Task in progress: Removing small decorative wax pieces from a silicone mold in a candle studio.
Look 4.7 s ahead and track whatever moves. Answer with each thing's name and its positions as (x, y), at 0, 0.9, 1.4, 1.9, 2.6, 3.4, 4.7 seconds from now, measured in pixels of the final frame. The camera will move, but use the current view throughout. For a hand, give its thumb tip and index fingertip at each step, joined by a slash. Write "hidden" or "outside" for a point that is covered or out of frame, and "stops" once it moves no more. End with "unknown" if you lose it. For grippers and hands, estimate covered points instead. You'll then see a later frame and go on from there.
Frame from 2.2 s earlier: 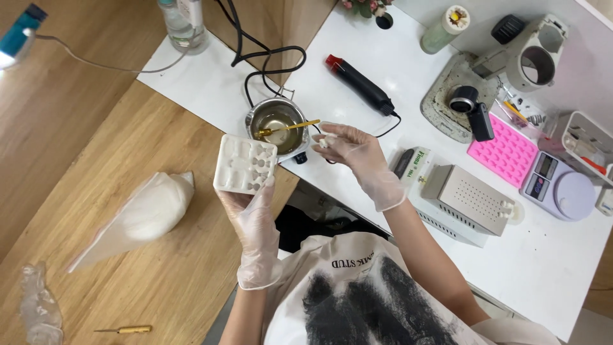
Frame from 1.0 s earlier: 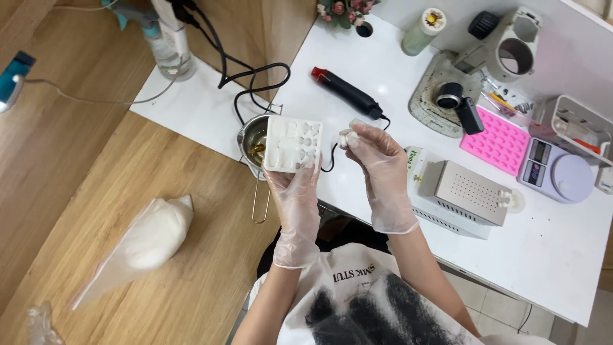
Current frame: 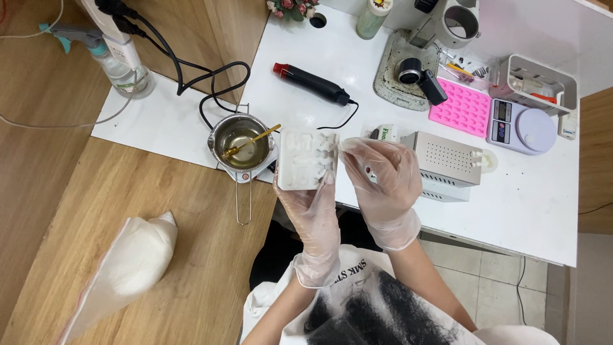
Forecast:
small white decorative wax piece: (351, 134) (374, 127) (373, 127) (375, 129) (374, 131) (366, 125) (357, 131)
right hand: (346, 149)/(359, 144) (375, 132)/(382, 110) (374, 131)/(387, 119) (377, 134)/(390, 120) (377, 137)/(386, 121) (400, 133)/(380, 116) (364, 146)/(369, 125)

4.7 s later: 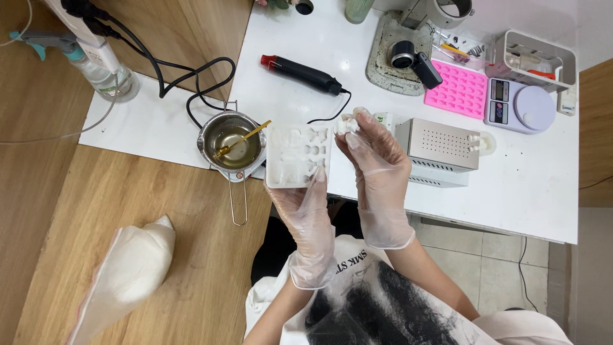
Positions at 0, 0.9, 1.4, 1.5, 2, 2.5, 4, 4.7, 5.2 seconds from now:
white silicone mold: (298, 156) (300, 157) (290, 162) (290, 162) (292, 166) (294, 169) (305, 172) (313, 178) (317, 183)
small white decorative wax piece: (347, 125) (346, 127) (345, 131) (346, 132) (347, 138) (338, 141) (334, 157) (329, 150) (327, 152)
left hand: (322, 172)/(284, 154) (324, 174)/(283, 156) (314, 179)/(279, 161) (315, 179)/(278, 161) (316, 185)/(279, 167) (317, 187)/(279, 168) (331, 190)/(287, 171) (337, 198)/(296, 179) (337, 201)/(294, 194)
right hand: (355, 140)/(359, 117) (352, 142)/(359, 121) (348, 146)/(357, 125) (350, 148)/(357, 125) (350, 153)/(358, 130) (344, 156)/(350, 132) (338, 167)/(343, 150) (333, 159)/(347, 150) (333, 165)/(344, 153)

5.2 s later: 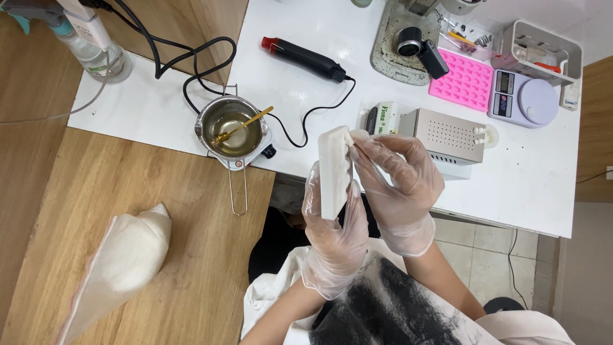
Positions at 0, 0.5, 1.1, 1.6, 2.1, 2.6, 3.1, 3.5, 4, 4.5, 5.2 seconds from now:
white silicone mold: (335, 171) (336, 175) (337, 179) (330, 173) (331, 172) (333, 172) (331, 164) (338, 150) (341, 149) (344, 150) (339, 149)
small white decorative wax piece: (349, 138) (351, 141) (353, 144) (351, 140) (345, 136) (355, 137) (360, 139) (365, 123) (361, 128) (367, 130) (373, 133)
left hand: (353, 190)/(313, 180) (355, 188)/(343, 165) (356, 191)/(344, 165) (357, 202)/(310, 178) (363, 188)/(344, 152) (352, 190)/(335, 154) (356, 182)/(329, 149) (354, 192)/(326, 154) (335, 184)/(335, 152) (342, 183)/(338, 149) (351, 182)/(324, 139)
right hand: (352, 152)/(368, 139) (354, 154)/(371, 147) (356, 167)/(370, 152) (361, 161)/(370, 145) (355, 177)/(353, 143) (364, 159)/(370, 135) (368, 155)/(380, 140) (377, 134)/(379, 121) (371, 140)/(377, 124) (379, 153)/(376, 131) (389, 158)/(393, 145)

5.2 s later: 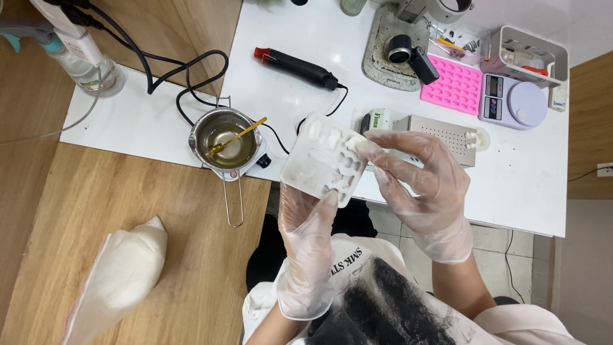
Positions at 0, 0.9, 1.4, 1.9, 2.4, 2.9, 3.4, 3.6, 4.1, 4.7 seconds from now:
white silicone mold: (324, 160) (269, 171) (197, 206) (268, 160) (281, 155) (229, 179) (206, 188) (205, 188) (222, 178) (225, 177)
small white decorative wax piece: (356, 144) (293, 156) hidden hidden hidden hidden hidden hidden hidden hidden
left hand: (337, 192)/(309, 150) (278, 197)/(253, 168) (207, 221)/(179, 204) (280, 182)/(253, 151) (301, 170)/(272, 144) (246, 183)/(220, 171) (229, 195)/(204, 181) (231, 191)/(207, 178) (242, 187)/(217, 173) (246, 186)/(220, 172)
right hand: (374, 168)/(375, 156) (302, 162)/(302, 147) (230, 157)/(230, 149) (320, 141)/(314, 125) (307, 146)/(301, 137) (244, 157)/(244, 151) (232, 182)/(216, 168) (237, 188)/(216, 171) (234, 183)/(234, 167) (234, 164)/(241, 161)

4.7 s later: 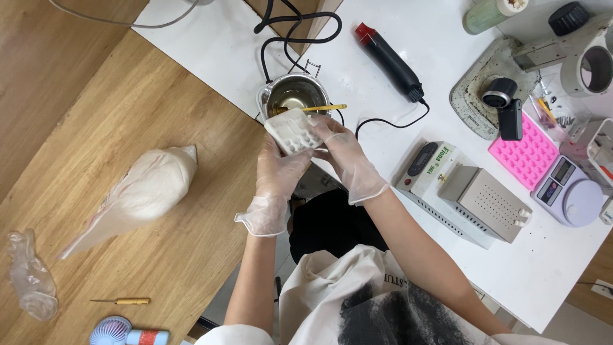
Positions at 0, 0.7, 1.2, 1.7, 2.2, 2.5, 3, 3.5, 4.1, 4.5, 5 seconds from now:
white silicone mold: (293, 132) (280, 131) (325, 145) (488, 162) outside outside outside (612, 165) (408, 127) (278, 128) (249, 149)
left hand: (311, 150)/(290, 125) (298, 162)/(275, 122) (328, 150)/(318, 125) (487, 180)/(474, 146) outside outside outside (589, 188)/(568, 157) (422, 154)/(391, 128) (299, 143)/(266, 131) (272, 163)/(237, 157)
right hand: (310, 124)/(311, 122) (310, 124)/(311, 117) (364, 109)/(343, 107) (533, 161)/(523, 148) outside outside outside outside (440, 137)/(440, 110) (319, 101)/(313, 84) (299, 95)/(295, 88)

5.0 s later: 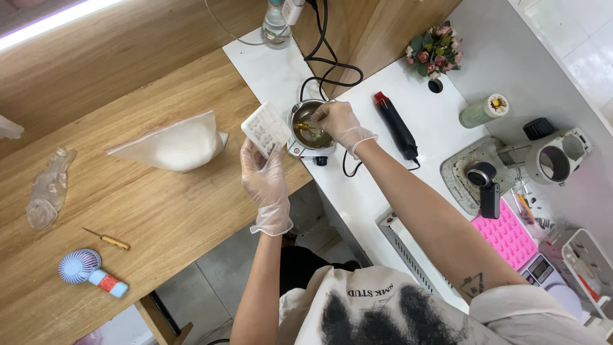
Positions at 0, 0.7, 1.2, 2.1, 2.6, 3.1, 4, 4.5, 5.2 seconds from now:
white silicone mold: (266, 129) (270, 136) (323, 143) (490, 196) (522, 213) (506, 206) (558, 213) (554, 208) (471, 175)
rounded white wax piece: hidden hidden hidden hidden hidden hidden (572, 239) (576, 232) (542, 256)
left hand: (279, 147)/(256, 132) (282, 151)/(261, 139) (326, 162)/(307, 147) (483, 218)/(469, 192) (514, 236)/(504, 209) (495, 224)/(484, 203) (548, 239)/(535, 209) (541, 231)/(529, 202) (468, 192)/(456, 172)
right hand: (317, 122)/(315, 117) (317, 127)/(320, 122) (349, 168)/(352, 143) (500, 221)/(522, 203) (527, 237)/(548, 223) (528, 235)/(541, 222) (556, 246)/(598, 244) (557, 232)/(601, 235) (535, 259)/(547, 256)

